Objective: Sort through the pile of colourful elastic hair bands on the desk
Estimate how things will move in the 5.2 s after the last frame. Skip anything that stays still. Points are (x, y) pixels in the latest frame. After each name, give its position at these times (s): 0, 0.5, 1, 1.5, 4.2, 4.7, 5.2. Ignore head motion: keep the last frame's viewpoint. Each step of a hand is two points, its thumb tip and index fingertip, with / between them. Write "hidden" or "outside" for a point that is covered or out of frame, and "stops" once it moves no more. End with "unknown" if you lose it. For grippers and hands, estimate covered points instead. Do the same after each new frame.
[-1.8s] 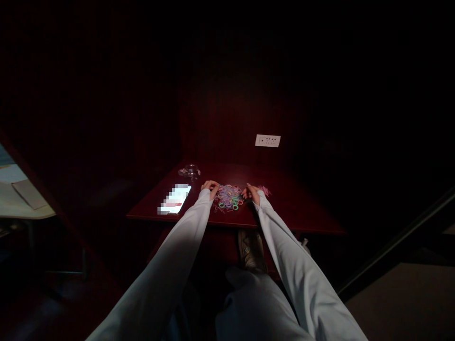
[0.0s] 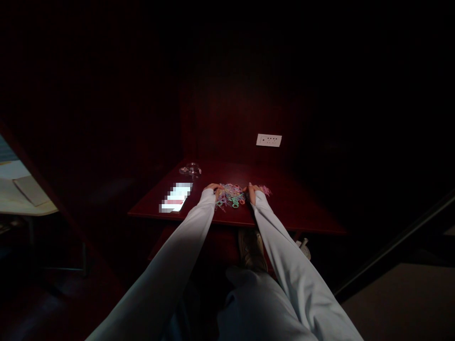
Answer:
left hand: (218, 190)/(222, 190) (219, 188)/(224, 188) (214, 181)/(219, 184) (221, 180)/(226, 185) (216, 175)/(223, 177) (210, 173)/(222, 183) (232, 195)/(231, 186)
right hand: (248, 182)/(242, 192) (242, 186)/(240, 190) (233, 189)/(232, 189) unknown

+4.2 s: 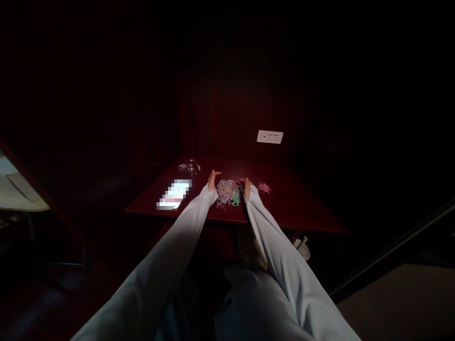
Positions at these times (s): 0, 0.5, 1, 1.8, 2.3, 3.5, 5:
left hand: (215, 172)/(222, 174) (210, 170)/(221, 180) (232, 192)/(231, 183) (229, 192)/(230, 185) (224, 186)/(226, 182) (223, 185)/(227, 184) (220, 181)/(225, 184)
right hand: (246, 175)/(236, 180) (222, 192)/(218, 189) (245, 184)/(237, 183) (240, 188)/(238, 187) (242, 184)/(240, 185) (242, 177)/(239, 182) (228, 195)/(230, 193)

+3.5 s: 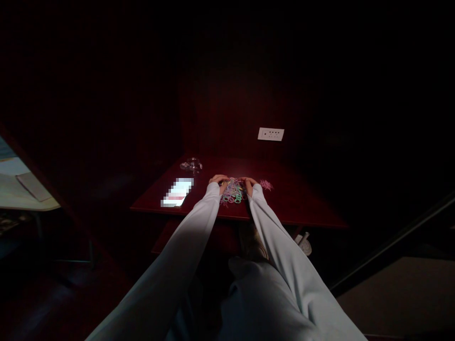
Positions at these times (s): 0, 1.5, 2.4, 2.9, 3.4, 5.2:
right hand: (243, 174)/(240, 179) (230, 192)/(231, 191) (235, 186)/(235, 185) (234, 185)/(235, 186) (239, 182)/(237, 184) (260, 181)/(259, 184)

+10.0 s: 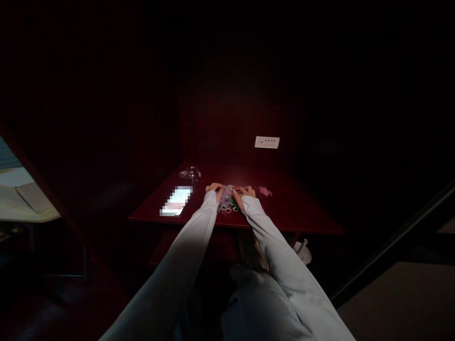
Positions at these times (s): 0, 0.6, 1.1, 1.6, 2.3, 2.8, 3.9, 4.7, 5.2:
pink elastic hair band: hidden hidden hidden hidden (234, 192) (235, 192) (235, 191) (261, 189) hidden
right hand: (233, 191)/(230, 198) (242, 185)/(239, 193) (234, 194)/(233, 195) (234, 194)/(233, 196) (236, 192)/(235, 193) (236, 191)/(236, 194) (235, 188)/(235, 193) (265, 184)/(264, 190) (241, 187)/(242, 192)

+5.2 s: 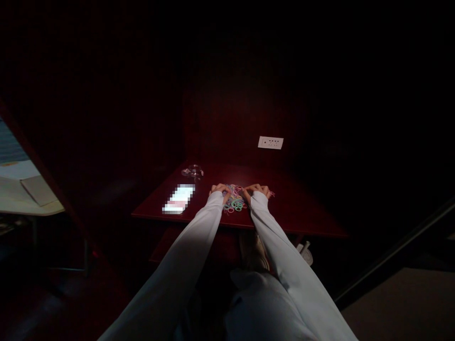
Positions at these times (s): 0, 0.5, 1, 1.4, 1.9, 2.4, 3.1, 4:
right hand: (244, 186)/(244, 192) (236, 190)/(236, 195) (239, 186)/(237, 193) (239, 189)/(238, 194) (237, 194)/(236, 198) (234, 190)/(235, 194) (235, 190)/(235, 196) (239, 188)/(239, 195)

